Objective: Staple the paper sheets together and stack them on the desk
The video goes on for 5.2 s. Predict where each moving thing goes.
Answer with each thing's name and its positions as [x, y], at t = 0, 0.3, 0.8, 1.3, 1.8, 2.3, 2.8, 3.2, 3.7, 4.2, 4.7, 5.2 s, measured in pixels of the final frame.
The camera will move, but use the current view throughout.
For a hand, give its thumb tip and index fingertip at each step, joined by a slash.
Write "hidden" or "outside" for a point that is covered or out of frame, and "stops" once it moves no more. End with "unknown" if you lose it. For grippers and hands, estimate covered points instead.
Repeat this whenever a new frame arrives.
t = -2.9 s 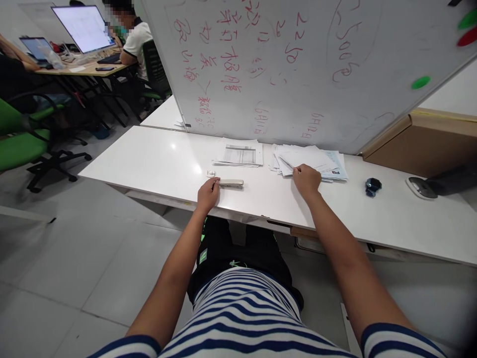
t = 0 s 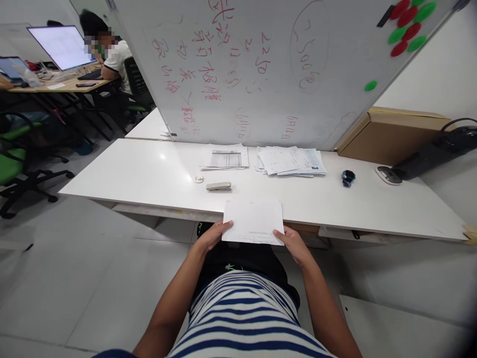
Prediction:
white sheets with faint print: [253, 221] [262, 212] [259, 190] [252, 191] [253, 200] [257, 225] [252, 223] [256, 225] [253, 219] [250, 221] [248, 218] [245, 218]
left hand: [234, 222]/[239, 224] [241, 220]/[244, 217] [240, 192]/[239, 188] [237, 192]/[237, 189] [233, 198]/[233, 197] [235, 210]/[235, 210] [258, 240]/[253, 217] [239, 222]/[237, 224] [215, 216]/[212, 208] [249, 233]/[253, 230] [223, 208]/[222, 213] [193, 196]/[193, 210]
right hand: [275, 230]/[270, 226] [280, 225]/[277, 219] [273, 194]/[270, 190] [267, 196]/[265, 193] [265, 212]/[264, 211] [277, 230]/[271, 228] [272, 235]/[266, 234] [270, 235]/[265, 236] [275, 233]/[268, 229] [267, 238]/[263, 234] stops

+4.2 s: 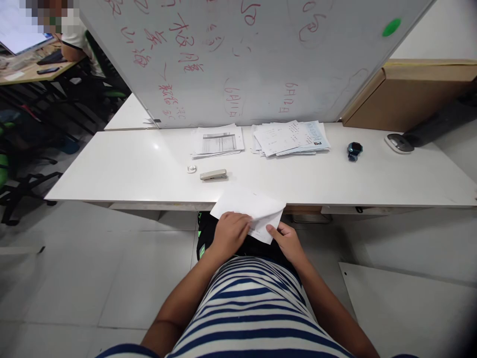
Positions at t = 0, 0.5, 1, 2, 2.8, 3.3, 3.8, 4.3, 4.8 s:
white sheets with faint print: [249, 211] [247, 207] [244, 208] [243, 225] [246, 188] [249, 182] [249, 183] [253, 193] [262, 205]
left hand: [249, 224]/[253, 220] [219, 201]/[219, 206] [184, 192]/[187, 206] [223, 218]/[224, 214] [220, 189]/[223, 188] [233, 186]/[234, 181] [233, 184]/[234, 180] [235, 190]/[234, 189] [221, 176]/[220, 169]
right hand: [269, 226]/[264, 222] [267, 224]/[262, 220] [270, 223]/[266, 219] [267, 228]/[261, 224] [289, 207]/[266, 184] [262, 187]/[261, 183] [261, 187]/[261, 186] [268, 200]/[267, 198] [276, 213]/[274, 214]

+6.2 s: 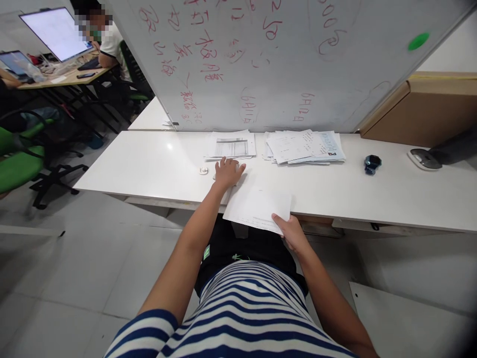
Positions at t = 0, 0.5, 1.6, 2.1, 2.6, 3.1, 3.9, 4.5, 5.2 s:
white sheets with faint print: hidden [258, 203] [260, 206] [256, 208] [263, 208] [282, 205] [277, 206] [268, 184] [225, 145]
left hand: [244, 165]/[239, 164] [243, 163]/[240, 163] [245, 171]/[241, 165] [242, 165]/[240, 166] [210, 151]/[218, 148] [228, 188]/[219, 173] [223, 184]/[219, 177] [222, 184]/[220, 176] [216, 178]/[219, 178]

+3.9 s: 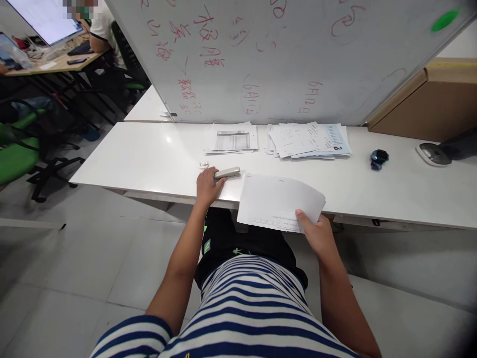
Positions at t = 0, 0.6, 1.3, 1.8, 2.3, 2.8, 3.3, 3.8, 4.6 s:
white sheets with faint print: [279, 202] [272, 180] [228, 139] stops
white sheets with handwritten notes: [294, 139] [294, 139] [294, 139] [293, 140] [297, 139] [298, 137] [298, 138] [293, 154] [268, 197]
left hand: [223, 179]/[219, 171] [222, 178]/[220, 170] [216, 173]/[220, 173] [216, 173]/[220, 173] [215, 173]/[219, 172] [215, 173]/[219, 172] [215, 174]/[219, 172] [216, 174]/[219, 173] [253, 207]/[254, 192]
right hand: [296, 211]/[296, 213] [290, 188]/[294, 182] [243, 141]/[246, 139] [261, 143]/[271, 130] [283, 147]/[282, 150] [288, 143]/[287, 151] [290, 145]/[288, 151] [291, 168]/[291, 174] [305, 208]/[297, 206]

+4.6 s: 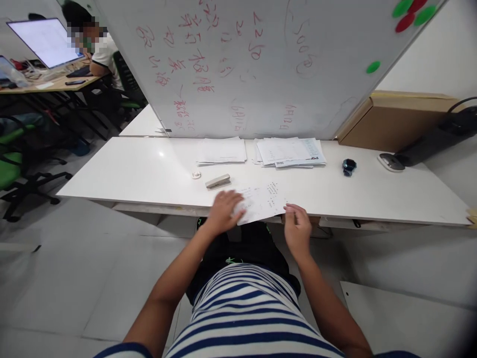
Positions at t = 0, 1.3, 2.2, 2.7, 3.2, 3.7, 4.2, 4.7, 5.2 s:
white sheets with handwritten notes: [258, 202] [262, 207] [257, 213] [264, 211] [251, 206] [258, 214] [258, 218] [254, 190] [254, 189]
left hand: [244, 211]/[245, 197] [242, 205]/[245, 206] [255, 231]/[253, 214] [240, 211]/[241, 211] [198, 192]/[201, 195] [248, 220]/[249, 218] [235, 216]/[232, 208] [228, 192]/[228, 188] [236, 198]/[237, 197]
right hand: [290, 210]/[283, 209] [289, 216]/[283, 219] [277, 223]/[280, 230] [274, 222]/[271, 221] [278, 220]/[273, 218] [281, 218]/[270, 218] [275, 221]/[271, 218] [277, 199]/[274, 193] [269, 200]/[266, 198]

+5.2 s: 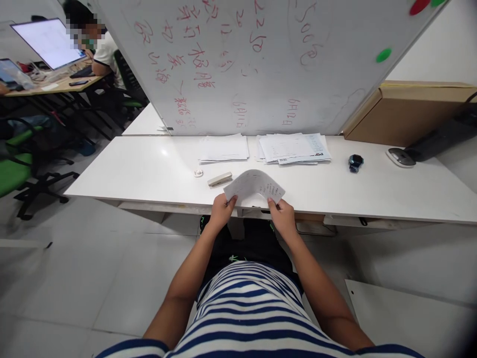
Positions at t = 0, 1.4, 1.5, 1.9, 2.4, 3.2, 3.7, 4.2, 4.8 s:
white sheets with handwritten notes: [254, 186] [259, 202] [258, 202] [257, 202] [256, 201] [256, 202] [256, 203] [256, 204] [281, 190]
left hand: [236, 195]/[238, 195] [230, 164]/[231, 168] [231, 164]/[231, 168] [231, 166]/[229, 168] [230, 166]/[231, 170] [230, 168]/[232, 170] [230, 168]/[232, 171] [229, 169]/[230, 166] [228, 168]/[229, 167]
right hand: [270, 197]/[266, 195] [278, 212]/[276, 212] [277, 212]/[275, 212] [274, 211]/[272, 211] [273, 210]/[272, 211] [273, 211]/[271, 209] [273, 211]/[271, 208] [273, 212]/[271, 209] [305, 204]/[301, 194]

